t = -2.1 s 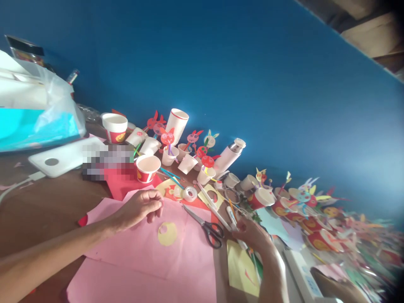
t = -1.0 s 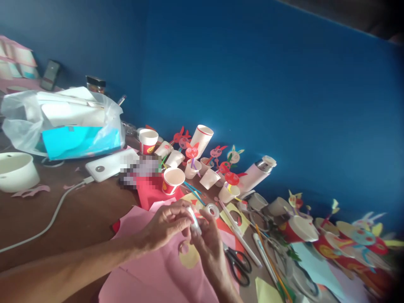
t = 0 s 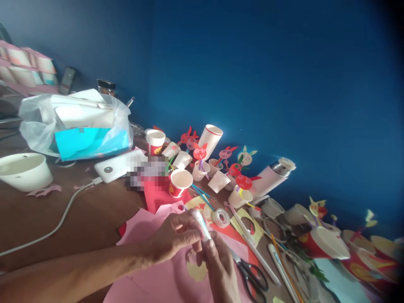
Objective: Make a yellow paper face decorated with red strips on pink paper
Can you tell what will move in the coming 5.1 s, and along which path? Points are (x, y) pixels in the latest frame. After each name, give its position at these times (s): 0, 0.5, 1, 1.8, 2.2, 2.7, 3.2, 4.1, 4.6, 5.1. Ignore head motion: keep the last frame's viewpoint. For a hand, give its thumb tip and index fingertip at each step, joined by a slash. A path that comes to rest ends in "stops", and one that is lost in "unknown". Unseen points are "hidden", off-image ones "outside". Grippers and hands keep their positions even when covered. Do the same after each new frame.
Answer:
glue stick: (201, 226) (203, 229) (203, 230) (225, 240) (210, 240) (213, 243) (211, 245) (214, 244) (224, 252) (216, 255)
small pink paper cutout: hidden hidden hidden (197, 224) (195, 223) (199, 228) (198, 232) (201, 232) (205, 237) (202, 235)
left hand: (204, 234)/(202, 245) (204, 234)/(200, 245) (204, 235)/(202, 248) (197, 216)/(197, 225) (195, 224)/(198, 229) (195, 232)/(202, 236) (196, 235)/(201, 244) (202, 239)/(208, 240) (201, 244)/(211, 242) (207, 231)/(205, 241)
right hand: (209, 238)/(201, 250) (216, 234)/(202, 264) (219, 236)/(201, 261) (223, 246)/(225, 234) (210, 247)/(211, 237) (211, 246)/(213, 235) (210, 248)/(209, 238) (212, 248)/(213, 239) (211, 244)/(213, 236) (205, 248)/(207, 238)

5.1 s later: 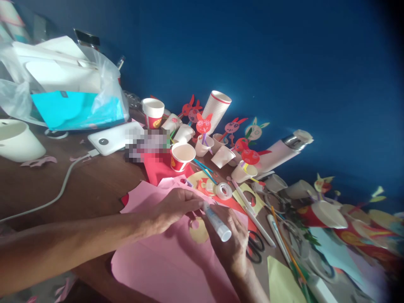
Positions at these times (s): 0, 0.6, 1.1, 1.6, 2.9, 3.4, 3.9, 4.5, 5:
glue stick: (217, 222) (215, 223) (223, 220) (219, 221) (211, 214) (212, 218) (231, 213) (213, 218) (221, 218)
left hand: (210, 202)/(207, 211) (204, 206)/(201, 215) (199, 201)/(201, 209) (205, 205)/(203, 214) (203, 195)/(202, 206) (205, 203)/(202, 212) (202, 195)/(200, 200) (201, 200)/(199, 209) (200, 198)/(199, 203)
right hand: (207, 217)/(210, 208) (205, 218)/(208, 213) (213, 213)/(215, 209) (208, 214)/(210, 209) (201, 213)/(199, 205) (204, 219)/(201, 219) (217, 212)/(219, 205) (204, 213)/(206, 207) (209, 212)/(211, 207)

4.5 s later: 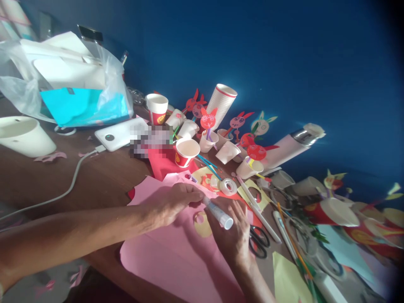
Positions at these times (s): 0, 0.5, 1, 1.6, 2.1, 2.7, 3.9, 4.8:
glue stick: (218, 213) (226, 213) (212, 214) (235, 208) (230, 197) (211, 190) (209, 194) (208, 194)
right hand: (209, 208)/(211, 202) (213, 207)/(216, 202) (207, 209)/(207, 200) (221, 204)/(223, 199) (225, 200)/(226, 191) (225, 202)/(206, 201) (219, 202)/(202, 209) (219, 201)/(205, 214)

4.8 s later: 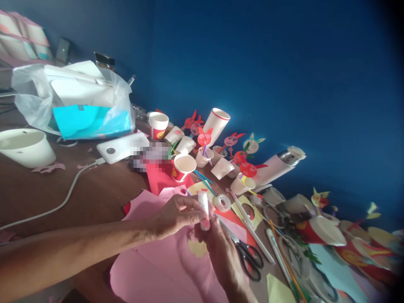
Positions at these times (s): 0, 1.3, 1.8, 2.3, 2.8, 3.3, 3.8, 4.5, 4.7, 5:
glue stick: (204, 210) (246, 212) (239, 211) stops
small pink paper cutout: hidden (200, 208) (199, 212) (203, 223) (215, 220) (211, 236) (206, 237) (200, 238) (200, 238) hidden
left hand: (208, 216)/(208, 225) (202, 204)/(199, 213) (203, 209)/(198, 218) (206, 222)/(199, 228) (205, 221)/(200, 234) (199, 245)/(202, 241) (197, 246)/(202, 241) (197, 246)/(199, 240) (198, 247)/(199, 240) (201, 249)/(199, 239)
right hand: (214, 217)/(200, 231) (238, 215)/(241, 224) (245, 212)/(247, 209) (212, 227)/(207, 226) (220, 220)/(219, 227) (215, 235)/(216, 243) (210, 237)/(213, 247) (209, 236)/(214, 247) (209, 237)/(212, 246) (209, 237)/(209, 244)

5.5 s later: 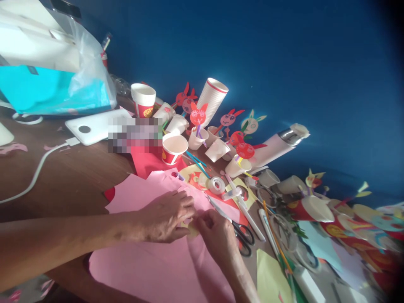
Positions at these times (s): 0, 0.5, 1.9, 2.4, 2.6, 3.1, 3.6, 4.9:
right hand: (200, 218)/(199, 225) (199, 218)/(199, 225) (207, 232)/(197, 222) (202, 231)/(195, 225) (200, 231)/(196, 225) (206, 232)/(198, 223) (189, 247)/(191, 230) (191, 237)/(190, 226)

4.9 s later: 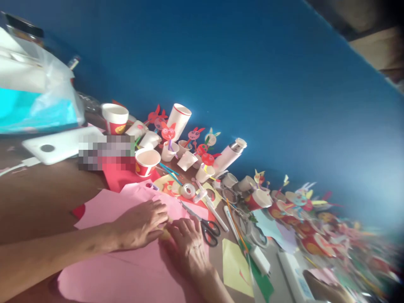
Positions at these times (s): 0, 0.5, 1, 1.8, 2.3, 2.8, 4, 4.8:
small pink paper cutout: hidden (167, 227) (165, 224) (164, 229) (167, 207) stops
small pink paper cutout: hidden (160, 225) hidden hidden (163, 207) stops
left hand: (167, 230)/(163, 231) (158, 215)/(164, 217) (156, 207)/(163, 208) (161, 223)/(161, 228) (163, 207)/(162, 211) (168, 204)/(165, 209) (167, 205)/(165, 209) (167, 210)/(164, 213)
right hand: (165, 239)/(164, 230) (184, 229)/(177, 230) (171, 226)/(168, 226) (170, 227)/(169, 232) (169, 208)/(169, 207) (170, 205)/(168, 207) (170, 205)/(166, 214) (168, 206)/(167, 217)

